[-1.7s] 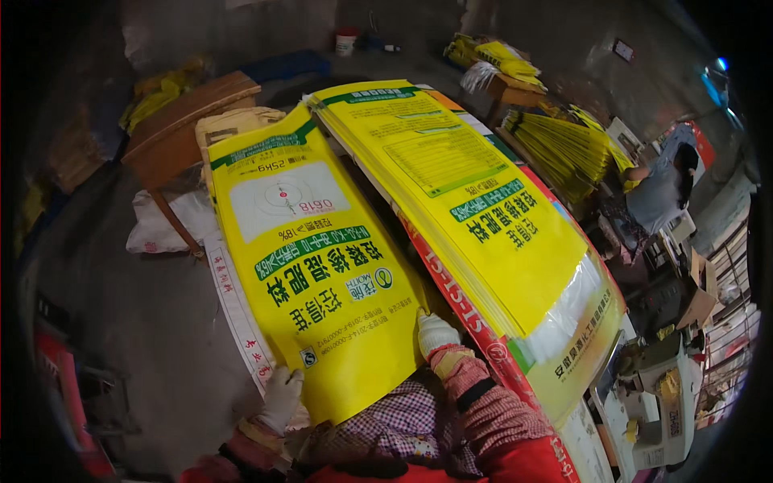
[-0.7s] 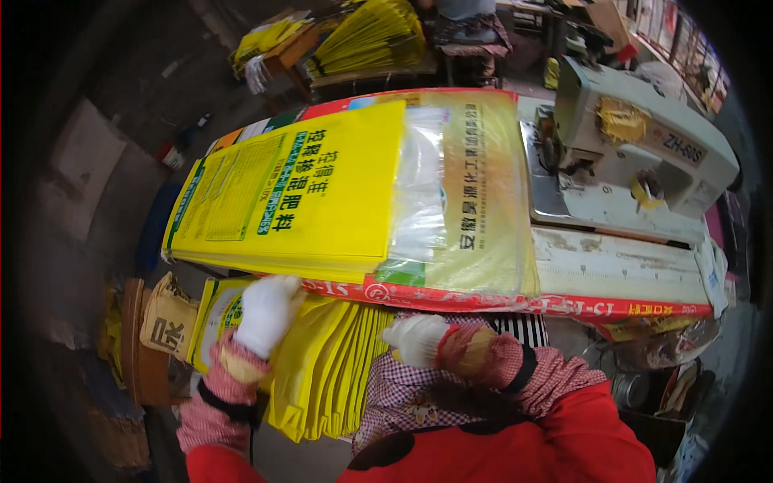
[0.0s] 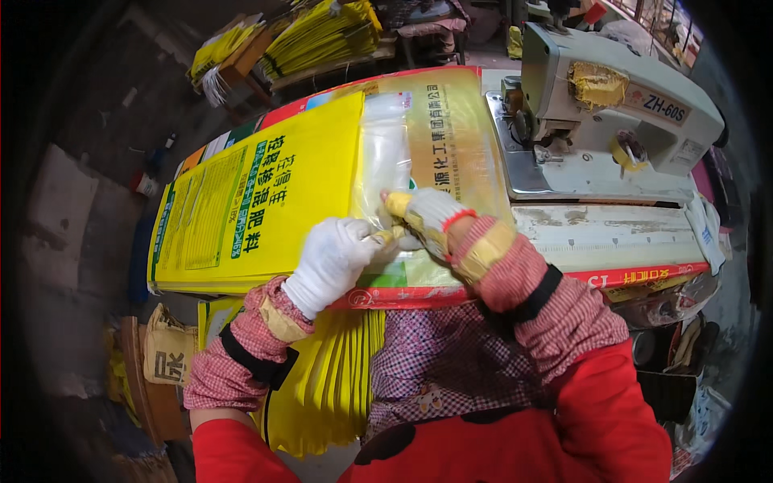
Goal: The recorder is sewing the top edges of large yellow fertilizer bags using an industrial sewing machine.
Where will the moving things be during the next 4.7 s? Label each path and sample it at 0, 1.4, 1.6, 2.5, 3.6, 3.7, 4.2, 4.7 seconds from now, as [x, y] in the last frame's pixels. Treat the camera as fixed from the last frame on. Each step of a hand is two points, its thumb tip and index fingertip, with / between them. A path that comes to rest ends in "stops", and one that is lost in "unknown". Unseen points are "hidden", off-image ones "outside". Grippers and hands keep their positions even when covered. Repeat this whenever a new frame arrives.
yellow fertilizer bag: [256, 203] [259, 269] [254, 262] [294, 246] [359, 301] [361, 302] [367, 282] [340, 187]
left hand: [372, 246]/[372, 242] [341, 164]/[343, 140] [351, 164]/[362, 158] [421, 25]/[389, 23] [473, 122]/[481, 117] [485, 123]/[492, 119] [477, 128]/[481, 123] [498, 90]/[491, 79]
right hand: [383, 197]/[384, 218] [297, 181]/[305, 168] [293, 234]/[297, 221] [462, 271]/[465, 261] [547, 299]/[547, 298] [547, 303]/[543, 298] [540, 297]/[544, 283] [512, 169]/[507, 165]

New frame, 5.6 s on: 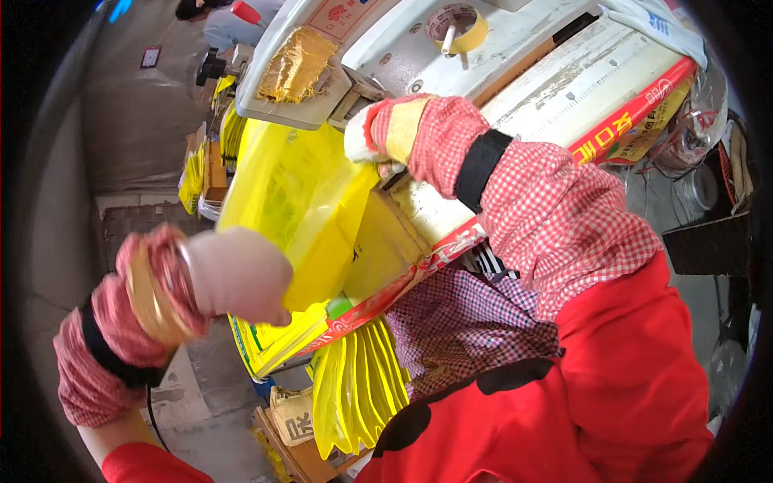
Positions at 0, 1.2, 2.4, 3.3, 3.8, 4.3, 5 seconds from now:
yellow fertilizer bag: [296, 205] [305, 190] [280, 180] [212, 249] [243, 249] [251, 316] [256, 338]
left hand: [288, 322]/[258, 301] [385, 339]/[362, 321] [383, 236]/[381, 229] [226, 287]/[189, 267] [263, 296]/[263, 294] [260, 359]/[273, 345] [328, 371]/[333, 360]
right hand: [384, 165]/[377, 158] [368, 221]/[363, 219] [378, 177]/[379, 172] [279, 243]/[282, 230] [328, 293]/[318, 285] [312, 264]/[311, 235] [356, 258]/[352, 249]

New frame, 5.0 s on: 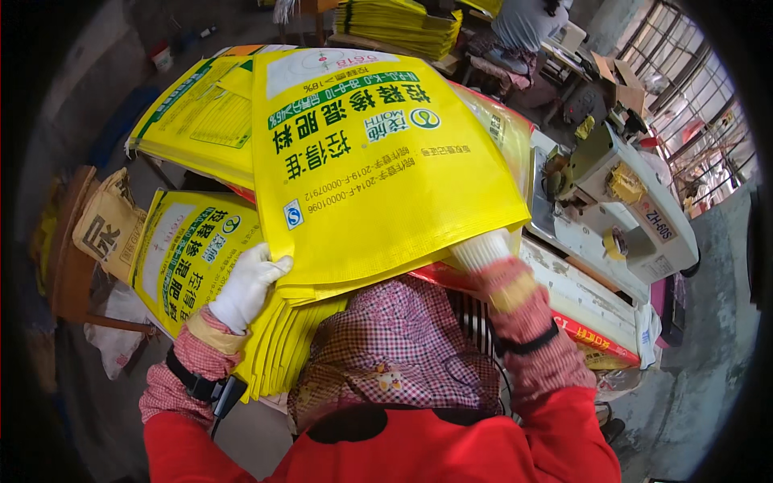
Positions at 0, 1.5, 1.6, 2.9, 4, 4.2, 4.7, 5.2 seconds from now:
yellow fertilizer bag: [362, 151] [139, 268] [144, 271] [270, 297] stops
yellow fertilizer bag: [205, 121] [205, 121] [205, 121] [329, 115] [336, 121] [322, 131] [328, 134] [332, 142]
left hand: [287, 259]/[297, 253] [224, 361]/[226, 356] [237, 366]/[239, 365] [430, 196]/[426, 189] [357, 116]/[350, 121] [408, 202]/[399, 189] [354, 167]/[345, 160] [396, 272]/[400, 259]
right hand: [454, 227]/[458, 218] [303, 227]/[300, 217] [299, 236]/[297, 227] [399, 304]/[387, 292] [428, 193]/[433, 201] [408, 168]/[407, 183] [400, 195]/[399, 172] [443, 163]/[433, 137]

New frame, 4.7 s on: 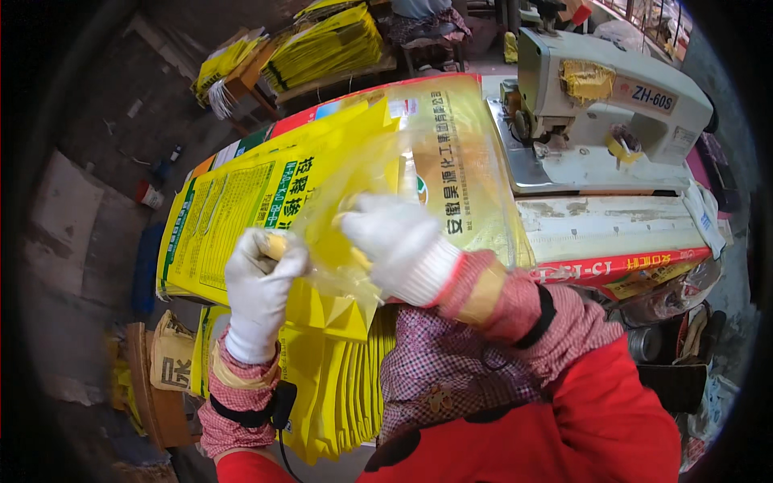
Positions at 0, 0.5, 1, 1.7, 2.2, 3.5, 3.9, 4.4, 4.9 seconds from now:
yellow fertilizer bag: [280, 223] [281, 232] [282, 277] [275, 277] [341, 232] [378, 283] [424, 284] stops
left hand: [296, 255]/[286, 253] [374, 326]/[372, 313] [369, 191]/[371, 186] [318, 144]/[319, 142] [413, 28]/[405, 23] [460, 92]/[454, 96] [485, 129]/[489, 126] [491, 122]/[490, 116] [491, 132]/[491, 116]
right hand: [357, 246]/[349, 223] [404, 175]/[380, 158] [307, 245]/[321, 216] [320, 242]/[333, 212] [397, 330]/[390, 321] [462, 223]/[456, 216] [547, 277]/[535, 270] [556, 270]/[537, 262] [535, 278]/[531, 275]

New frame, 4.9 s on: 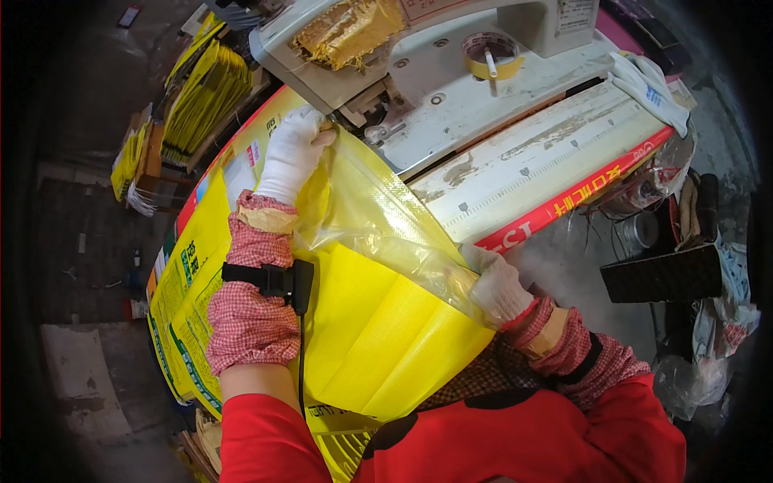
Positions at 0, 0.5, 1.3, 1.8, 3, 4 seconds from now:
yellow fertilizer bag: [353, 308] [355, 309] [354, 310] [341, 300] [286, 208] [283, 199]
left hand: [330, 136]/[322, 119] [325, 142]/[319, 117] [332, 134]/[337, 129] [320, 151]/[332, 139] [295, 378]/[267, 353] [375, 359]/[357, 340]
right hand: [439, 278]/[437, 272] [445, 281]/[438, 272] [445, 277]/[446, 258] [456, 279]/[467, 272] [364, 193]/[376, 188] [375, 190]/[363, 184]

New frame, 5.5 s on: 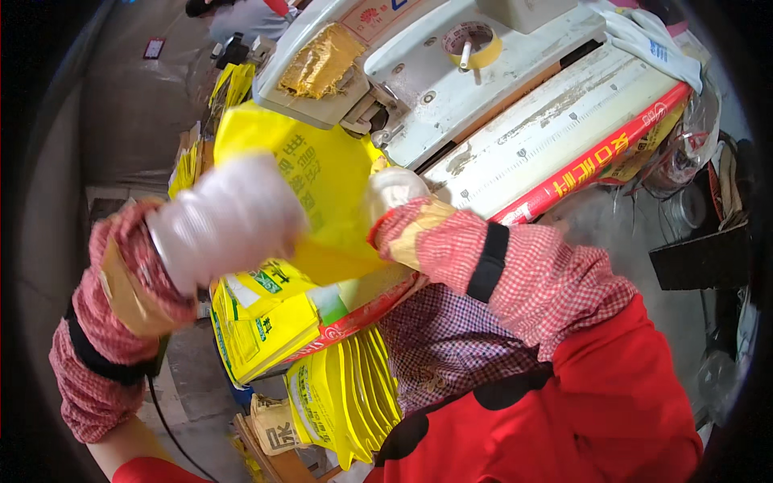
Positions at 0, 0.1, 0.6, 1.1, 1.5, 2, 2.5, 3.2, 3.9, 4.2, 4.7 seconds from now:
yellow fertilizer bag: [308, 181] [300, 200] [241, 183] [223, 250] [242, 271] [307, 290] [260, 357] [303, 421] [303, 403] [276, 392] [276, 392]
yellow fertilizer bag: [263, 324] [263, 324] [263, 324] [263, 324] [263, 324] [263, 324] [263, 324] [263, 324] [263, 324] [263, 324] [204, 342]
left hand: [294, 270]/[292, 262] [339, 323]/[332, 317] [349, 166]/[347, 166] [165, 297]/[139, 281] [279, 296]/[277, 282] [264, 367]/[271, 364] [313, 396]/[330, 380] [384, 445]/[379, 439] [366, 421]/[356, 421] [323, 326]/[319, 322] [315, 306]/[313, 302]
right hand: [381, 188]/[385, 192] [387, 188]/[394, 189] [368, 195]/[363, 167] [333, 222]/[327, 217] [387, 185]/[376, 175] [287, 326]/[285, 315] [349, 251]/[332, 235] [347, 347]/[337, 339] [375, 330]/[368, 324] [392, 365]/[389, 351] [318, 268]/[322, 272]

